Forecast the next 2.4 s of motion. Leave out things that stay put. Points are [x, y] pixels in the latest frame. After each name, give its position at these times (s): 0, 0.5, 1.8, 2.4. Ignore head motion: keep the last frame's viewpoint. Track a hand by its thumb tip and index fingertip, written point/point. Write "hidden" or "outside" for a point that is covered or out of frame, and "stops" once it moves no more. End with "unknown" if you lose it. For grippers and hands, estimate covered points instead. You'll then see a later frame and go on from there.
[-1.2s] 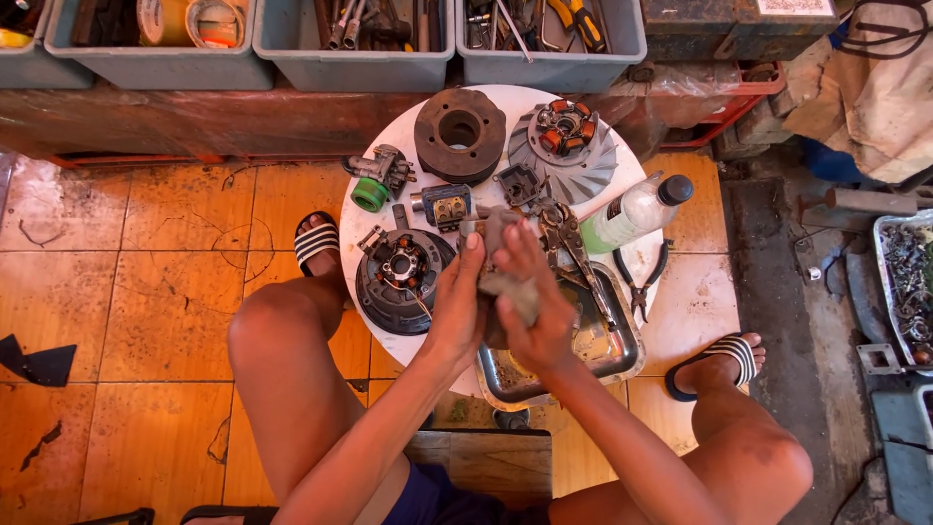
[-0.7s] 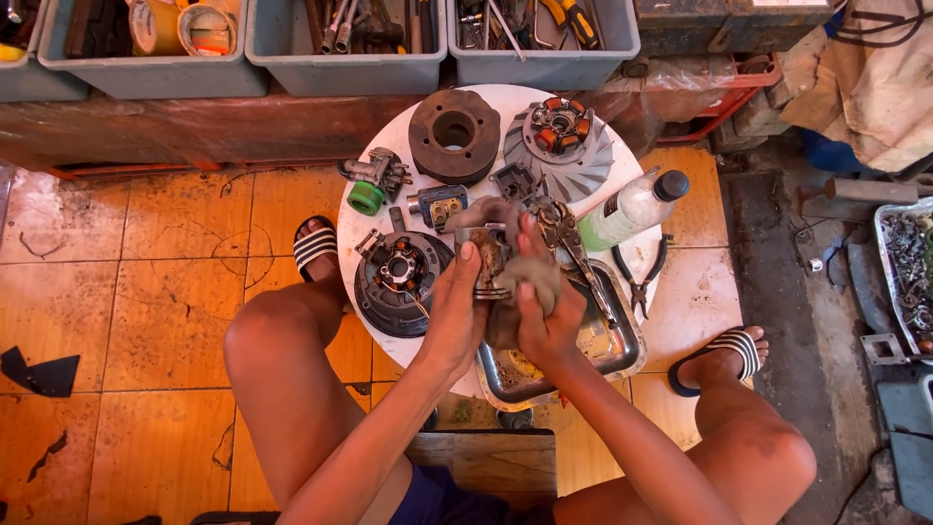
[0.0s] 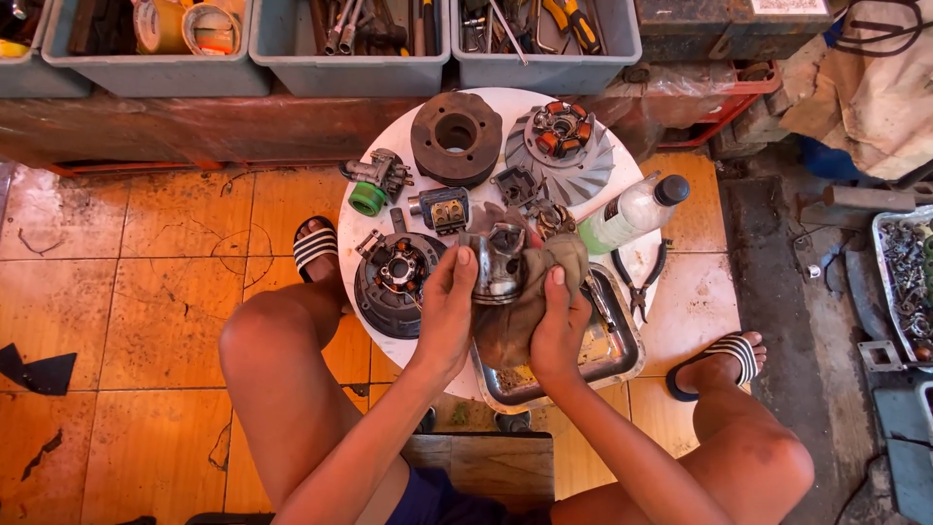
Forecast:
metal engine piston: [494, 268] [479, 275] [471, 275] [466, 280]
dirty grey-brown rag: [531, 292] [515, 289] [510, 294] [488, 292]
left hand: [473, 250]/[489, 236] [449, 236]/[495, 256] [445, 224]/[462, 223] [453, 258]/[486, 266]
right hand: [558, 266]/[521, 268] [505, 296]/[494, 277] [509, 286]/[494, 296] [479, 325]/[490, 285]

